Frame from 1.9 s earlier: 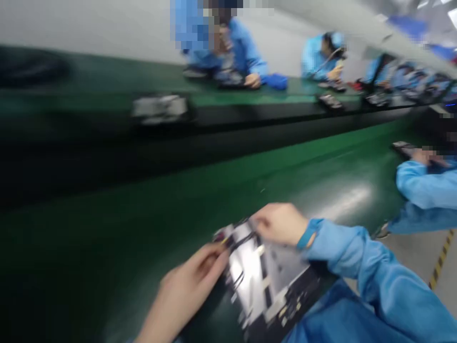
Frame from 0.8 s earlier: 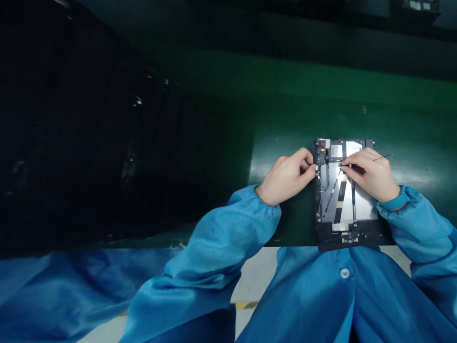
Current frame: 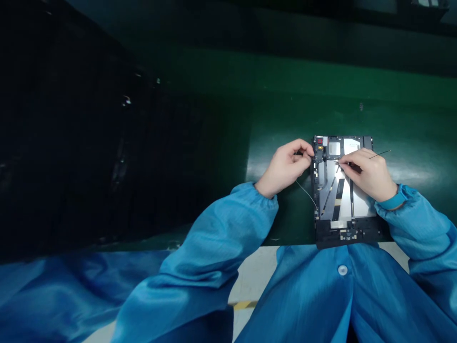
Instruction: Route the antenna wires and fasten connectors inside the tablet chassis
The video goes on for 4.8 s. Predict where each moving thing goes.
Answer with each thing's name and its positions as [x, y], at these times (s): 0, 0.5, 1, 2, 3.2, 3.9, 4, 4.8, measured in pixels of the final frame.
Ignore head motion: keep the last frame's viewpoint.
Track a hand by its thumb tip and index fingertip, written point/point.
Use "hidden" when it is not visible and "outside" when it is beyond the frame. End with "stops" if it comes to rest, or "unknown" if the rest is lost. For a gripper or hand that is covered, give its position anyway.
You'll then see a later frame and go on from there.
thin black antenna wire: [344, 162] [343, 163] [342, 161] [345, 166] [350, 160] [358, 156] [359, 156] [367, 152]
left hand: [311, 162]/[310, 156] [318, 165]/[314, 160] [317, 162]/[314, 160] [319, 157]/[316, 162] [335, 171]/[330, 168] [352, 156]/[355, 160] [354, 156]/[357, 160] [362, 154]/[361, 159]
right hand: [342, 163]/[336, 165] [338, 163]/[334, 166] [339, 163]/[333, 166] [351, 172]/[342, 178] [363, 168]/[354, 168] [373, 161]/[372, 155] [372, 161]/[372, 155] [369, 151]/[374, 147]

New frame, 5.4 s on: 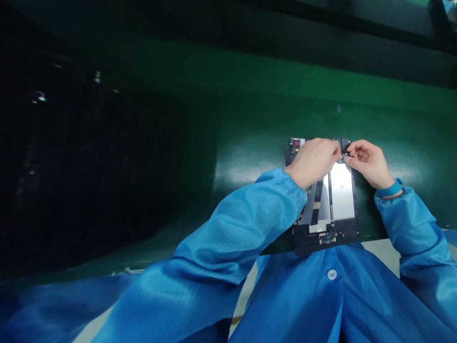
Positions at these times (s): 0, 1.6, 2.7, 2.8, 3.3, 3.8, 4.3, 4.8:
left hand: [335, 154]/[335, 160] [334, 151]/[333, 158] [298, 233]/[310, 230] [270, 204]/[280, 188] [301, 213]/[283, 212] [305, 212]/[283, 210] [298, 213]/[282, 212] [296, 212]/[281, 209]
right hand: [342, 161]/[347, 152] [344, 160]/[352, 150] [297, 208]/[294, 215] [301, 207]/[299, 215] [299, 188]/[296, 196] [308, 190]/[303, 197] [296, 184]/[294, 192] [299, 182]/[294, 191]

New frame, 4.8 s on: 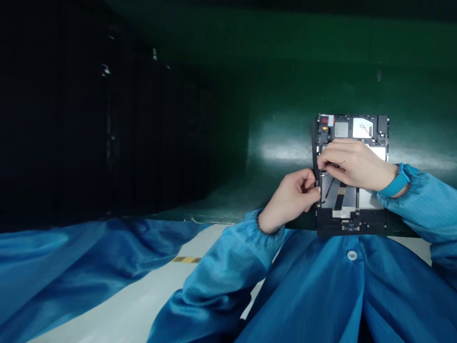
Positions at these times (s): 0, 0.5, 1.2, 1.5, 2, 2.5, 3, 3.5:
thin white antenna wire: [320, 171] [320, 167] [319, 159] [319, 158] [320, 153] [321, 149] hidden hidden
left hand: [320, 193]/[305, 188] [320, 177]/[305, 175] [319, 170]/[307, 164] [319, 165]/[307, 161] [318, 163]/[305, 153] [320, 145]/[307, 138] [332, 137]/[316, 139] [317, 178]/[313, 163]
right hand: [324, 163]/[318, 171] [323, 163]/[318, 169] [324, 149]/[320, 155] [324, 149]/[320, 155] [327, 140]/[322, 139] [330, 138]/[323, 133] [341, 131]/[336, 126] [389, 179]/[394, 151]

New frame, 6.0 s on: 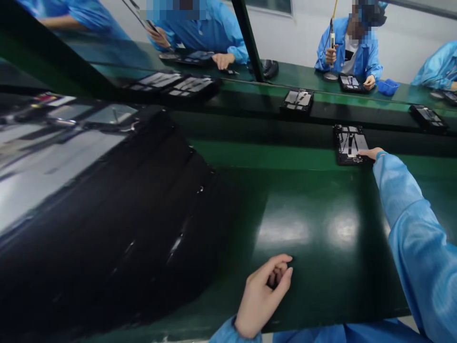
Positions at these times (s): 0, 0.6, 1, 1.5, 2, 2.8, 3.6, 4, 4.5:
open tablet chassis on black tray: [351, 145] [347, 153] [364, 243] stops
thin black antenna wire: hidden hidden hidden hidden [352, 206] [359, 218] [366, 222] [368, 223] [364, 212]
thin white antenna wire: hidden hidden hidden hidden [324, 243] [333, 241] hidden hidden hidden
left hand: [289, 268]/[293, 263] [293, 263]/[292, 254] [323, 247]/[326, 242] [347, 223]/[346, 225] [317, 235]/[317, 233] [337, 222]/[333, 214] [335, 211]/[335, 219] [335, 212]/[336, 218] [353, 225]/[346, 225]
right hand: [362, 151]/[365, 150] [351, 150]/[351, 161] [386, 264]/[381, 248] [355, 191]/[358, 193] [356, 204]/[353, 204] [360, 219]/[358, 223] [366, 225]/[362, 218] [368, 228]/[362, 219] [373, 213]/[367, 210]

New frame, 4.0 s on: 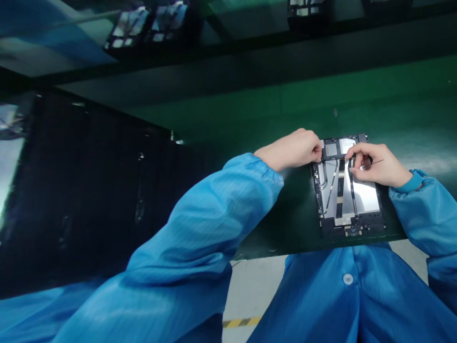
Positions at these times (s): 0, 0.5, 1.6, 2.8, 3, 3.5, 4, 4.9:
thin black antenna wire: [353, 165] [349, 152] [362, 154] [363, 149] stops
left hand: [316, 157]/[315, 164] [336, 168]/[330, 170] [351, 156]/[351, 157] [358, 145]/[355, 150] [358, 146]/[355, 150] [359, 146]/[356, 150] [351, 142]/[352, 140] [331, 172]/[335, 171]
right hand: [352, 170]/[345, 161] [361, 152]/[354, 149] [366, 156]/[370, 149] [362, 151]/[368, 141] [361, 152]/[367, 142] [359, 153]/[368, 143] [362, 152]/[366, 142] [364, 147]/[370, 141]

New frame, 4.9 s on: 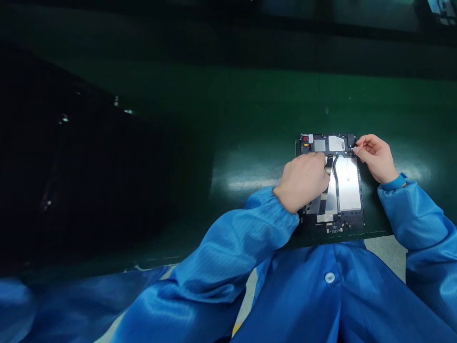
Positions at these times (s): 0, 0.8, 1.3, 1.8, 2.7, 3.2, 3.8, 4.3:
thin white antenna wire: hidden [310, 190] [308, 186] [307, 180] [303, 169] [302, 168] [304, 160] hidden
left hand: [317, 170]/[321, 170] [306, 191]/[309, 189] [307, 200]/[302, 187] [304, 194]/[296, 184] [303, 183]/[291, 176] [301, 178]/[291, 170] [306, 162]/[293, 154] [312, 151]/[296, 155]
right hand: [351, 148]/[357, 144] [309, 197]/[312, 197] [315, 181]/[316, 187] [313, 172]/[312, 176] [310, 160]/[305, 165] [309, 159]/[305, 163] [314, 153]/[309, 151] [346, 146]/[348, 135]

